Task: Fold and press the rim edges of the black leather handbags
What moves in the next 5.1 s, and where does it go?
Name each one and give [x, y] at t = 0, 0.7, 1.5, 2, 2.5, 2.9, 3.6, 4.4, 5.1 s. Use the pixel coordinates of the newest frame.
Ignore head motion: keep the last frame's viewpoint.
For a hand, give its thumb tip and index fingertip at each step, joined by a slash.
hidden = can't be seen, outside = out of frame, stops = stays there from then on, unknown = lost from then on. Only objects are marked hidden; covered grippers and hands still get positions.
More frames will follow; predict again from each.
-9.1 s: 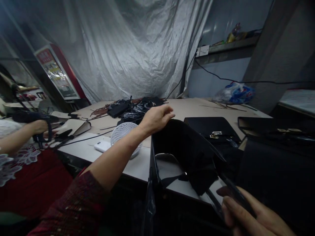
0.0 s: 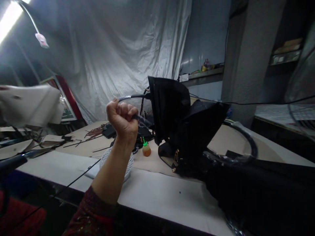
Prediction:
black leather handbag: [186, 128] [175, 180] [175, 178] [165, 181] [157, 181] [157, 179] [159, 178] [161, 175] [162, 179]
left hand: [118, 98]/[117, 114] [108, 189]/[108, 200] [142, 198]/[117, 169] [135, 176]/[125, 155] [127, 168]/[127, 159] [131, 166]/[132, 162] [135, 164]/[135, 164] [136, 165]/[137, 165] [136, 162]/[137, 162]

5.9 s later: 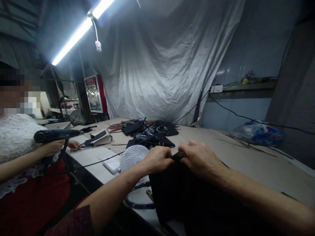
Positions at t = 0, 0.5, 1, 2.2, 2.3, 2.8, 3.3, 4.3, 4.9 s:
black leather handbag: [192, 195] [194, 191] [194, 193] [195, 195] [195, 195] [196, 198] [196, 199] [197, 199] [198, 201]
left hand: [173, 161]/[171, 161] [176, 162]/[174, 164] [177, 163]/[175, 165] [180, 155]/[179, 154] [179, 154]/[179, 154] [182, 154]/[183, 153] [181, 154]/[182, 154] [186, 155]/[186, 154] [190, 156]/[190, 156]
right hand: [184, 157]/[181, 155] [191, 151]/[188, 150] [189, 151]/[187, 154] [190, 156]/[191, 158] [191, 156]/[192, 160] [191, 160]/[199, 165] [200, 168]/[208, 169] [208, 165]/[211, 170] [210, 165]/[213, 169]

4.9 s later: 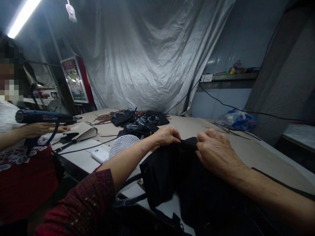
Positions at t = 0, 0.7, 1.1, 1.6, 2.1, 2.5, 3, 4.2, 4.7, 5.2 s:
black leather handbag: [186, 182] [186, 182] [187, 181] [192, 184] [188, 178] [182, 179] [181, 182] [180, 183] stops
left hand: [180, 143]/[180, 142] [181, 146]/[181, 143] [183, 145]/[182, 144] [186, 143]/[184, 143] [167, 140]/[165, 140] [177, 145]/[182, 141] [180, 144]/[177, 144] [206, 164]/[209, 159] [203, 156]/[200, 157] [203, 156]/[199, 156]
right hand: [198, 150]/[201, 153] [201, 146]/[205, 154] [201, 147]/[204, 154] [199, 147]/[203, 152] [224, 161]/[222, 153] [221, 165]/[218, 164] [219, 163]/[217, 167] [215, 165]/[210, 158] [215, 163]/[210, 161] [213, 162]/[212, 162]

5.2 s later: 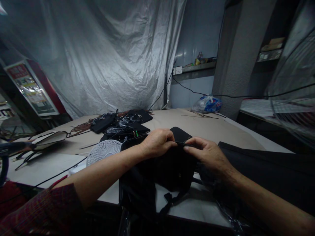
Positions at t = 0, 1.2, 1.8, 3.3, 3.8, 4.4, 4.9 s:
black leather handbag: [157, 177] [154, 175] [151, 175] [149, 174] [148, 175] [150, 175] [151, 173]
left hand: [176, 144]/[173, 145] [172, 144]/[170, 145] [159, 141]/[158, 142] [150, 138]/[149, 139] [150, 138]/[148, 139] [149, 139]/[148, 137] [139, 144]/[141, 140]
right hand: [184, 148]/[184, 148] [177, 143]/[174, 146] [178, 142]/[176, 144] [166, 138]/[166, 142] [165, 138]/[163, 141] [155, 138]/[154, 140] [155, 138]/[154, 140]

